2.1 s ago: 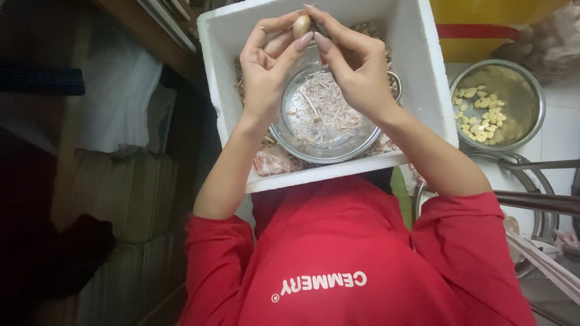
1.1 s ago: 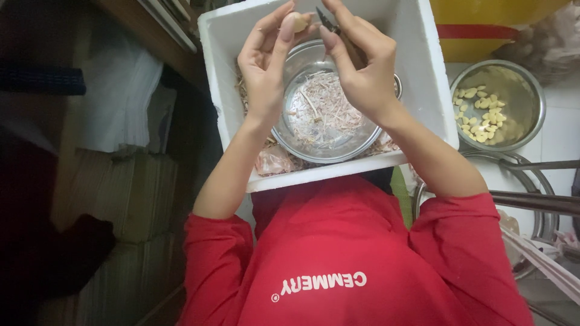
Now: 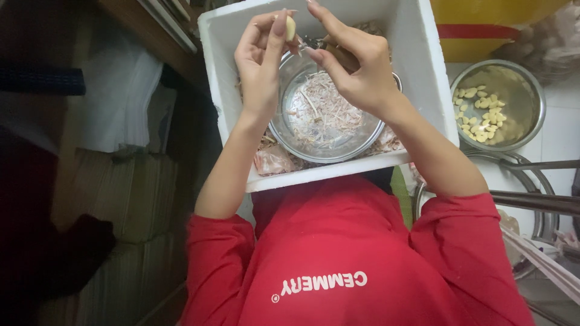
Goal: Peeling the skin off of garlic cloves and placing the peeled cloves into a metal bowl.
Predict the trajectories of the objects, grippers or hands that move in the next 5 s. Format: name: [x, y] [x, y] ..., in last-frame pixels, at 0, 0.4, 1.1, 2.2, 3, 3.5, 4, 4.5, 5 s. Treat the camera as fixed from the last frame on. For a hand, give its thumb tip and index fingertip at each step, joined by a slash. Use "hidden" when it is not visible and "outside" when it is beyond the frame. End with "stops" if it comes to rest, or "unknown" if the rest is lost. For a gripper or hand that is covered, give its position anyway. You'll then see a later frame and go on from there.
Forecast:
garlic clove: [290, 29] [293, 31] [294, 35] [291, 32] [294, 32] [294, 33] [299, 21] [298, 27] [297, 27]
small wooden-handled knife: [333, 53] [333, 53] [330, 52] [328, 52] [340, 38] [348, 29] [337, 47] stops
left hand: [282, 30]/[290, 16] [287, 31]/[294, 20] [289, 29]/[298, 26] [283, 28]/[296, 27] [284, 26]/[308, 28] [286, 27]/[310, 30] [295, 36]/[293, 12] [302, 46]/[296, 14] [306, 44]/[296, 13]
right hand: [312, 55]/[312, 4] [312, 57]/[309, 7] [313, 56]/[300, 24] [312, 54]/[299, 25] [324, 37]/[315, 6] [332, 27]/outside [316, 45]/[312, 6] [317, 45]/[308, 13] [317, 50]/[307, 15]

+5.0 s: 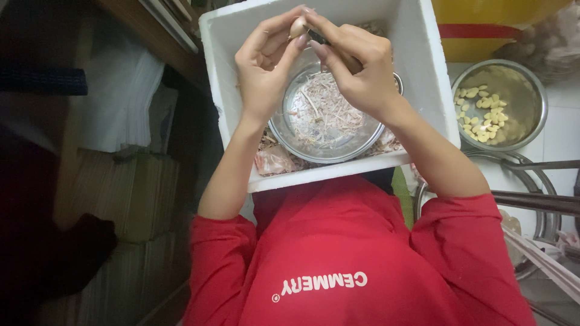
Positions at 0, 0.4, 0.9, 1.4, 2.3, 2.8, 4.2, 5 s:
left hand: [306, 44]/[297, 13] [305, 44]/[296, 15] [305, 44]/[295, 15] [303, 42]/[297, 3] [294, 35]/[298, 5] stops

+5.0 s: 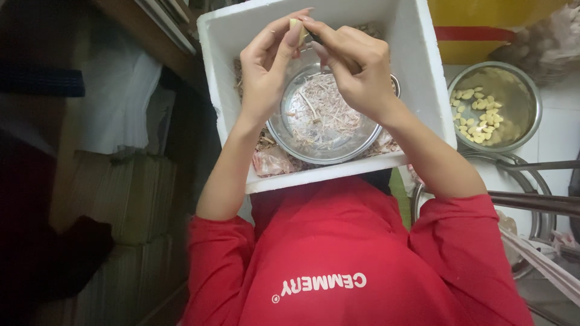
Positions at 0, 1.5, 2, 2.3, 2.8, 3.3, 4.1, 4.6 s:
small wooden-handled knife: [332, 50] [332, 50] [343, 46] [345, 42] [338, 51] [335, 52] [341, 44] [343, 44]
left hand: [296, 37]/[304, 16] [292, 33]/[310, 19] [295, 37]/[312, 26] [298, 38]/[306, 15] [303, 43]/[297, 13] [306, 46]/[299, 15] [310, 57]/[307, 62] [313, 84]/[316, 78]
right hand: [316, 50]/[304, 22] [317, 51]/[304, 23] [321, 41]/[312, 13] [324, 38]/[318, 5] [319, 53]/[309, 15] [323, 56]/[308, 21] [324, 43]/[316, 21] [314, 43]/[332, 47]

